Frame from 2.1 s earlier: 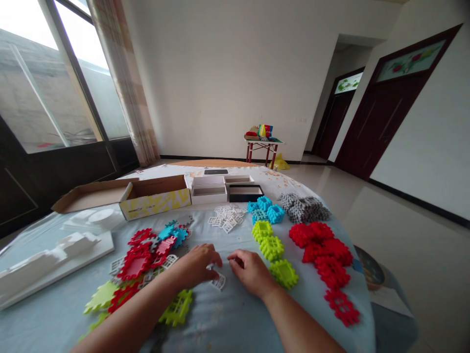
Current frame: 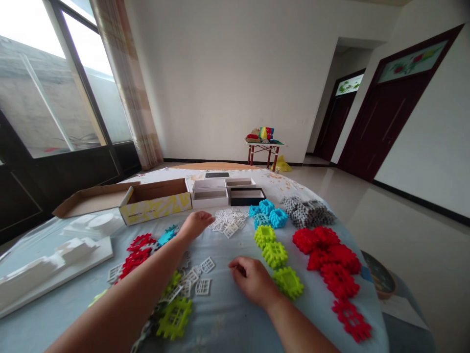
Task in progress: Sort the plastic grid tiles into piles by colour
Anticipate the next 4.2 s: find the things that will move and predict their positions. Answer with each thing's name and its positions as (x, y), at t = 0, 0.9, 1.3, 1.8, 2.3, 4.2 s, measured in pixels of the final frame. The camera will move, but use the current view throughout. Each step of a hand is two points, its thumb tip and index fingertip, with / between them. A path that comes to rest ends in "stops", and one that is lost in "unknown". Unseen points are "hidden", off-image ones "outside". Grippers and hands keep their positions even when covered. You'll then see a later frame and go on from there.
left hand: (217, 219)/(212, 220) (208, 269)/(206, 261) (209, 271)/(204, 268) (211, 263)/(205, 260) (207, 267)/(203, 266) (209, 205)/(206, 213)

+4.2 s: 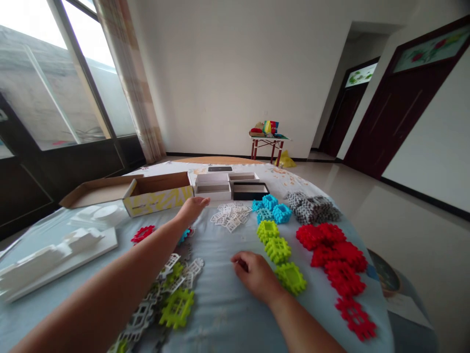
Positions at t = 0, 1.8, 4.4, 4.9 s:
red square tile: (130, 270) (130, 270) (337, 226) (327, 227)
right hand: (236, 265)/(231, 264) (185, 252)/(181, 253) (333, 226)/(340, 221) (324, 226)/(336, 218)

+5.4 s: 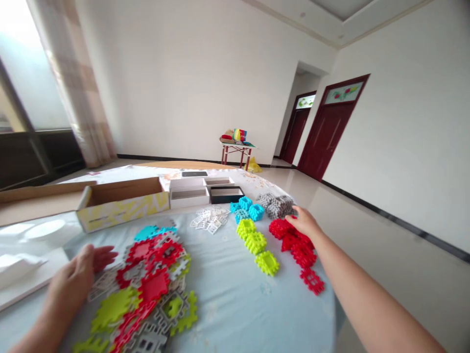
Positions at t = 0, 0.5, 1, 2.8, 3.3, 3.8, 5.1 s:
solid red square tile: (155, 285) (155, 285) (175, 260) hidden hidden hidden hidden
red open grid tile: (169, 253) (169, 253) (169, 253) (169, 253) (169, 253) (181, 247) (296, 229)
right hand: (285, 216)/(289, 207) (184, 280)/(168, 274) (186, 263)/(176, 255) (269, 221)/(269, 211) (180, 257)/(184, 246) (192, 247)/(194, 245) (295, 233)/(296, 218)

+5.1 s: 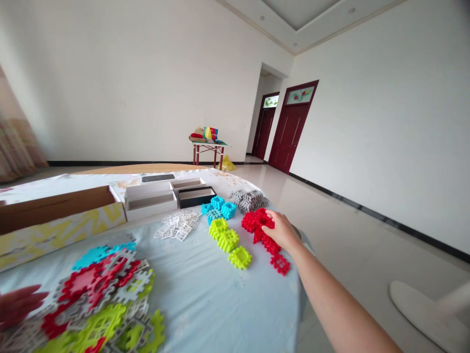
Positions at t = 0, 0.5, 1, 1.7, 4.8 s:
red triangular tile: (94, 347) (94, 347) (94, 347) outside hidden
right hand: (265, 226)/(265, 212) (275, 224)/(276, 217) (261, 217)/(260, 208) outside (282, 267)/(289, 260)

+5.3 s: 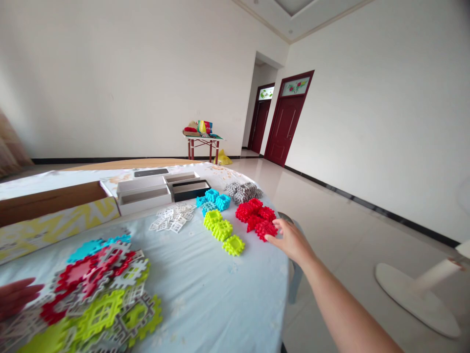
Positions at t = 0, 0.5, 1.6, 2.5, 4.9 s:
red toothed tile: (76, 274) (76, 274) (76, 274) (118, 257) (261, 208)
blue square tile: (116, 241) (116, 241) (129, 248) hidden (146, 247)
right hand: (269, 237)/(272, 225) (241, 229)/(241, 219) (124, 286)/(110, 278) (134, 259)/(124, 253) (260, 209)/(264, 203)

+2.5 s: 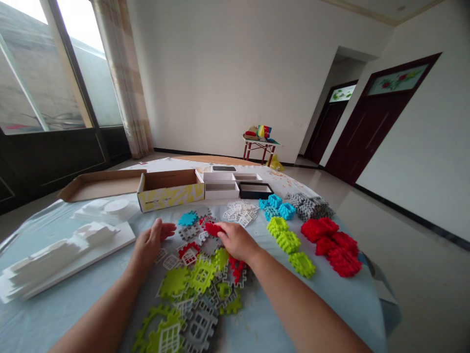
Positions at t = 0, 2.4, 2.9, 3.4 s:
red toothed tile: (214, 229) (344, 229) hidden hidden
right hand: (220, 235)/(213, 227) (338, 230)/(343, 223) (321, 226)/(319, 218) (263, 235)/(259, 229)

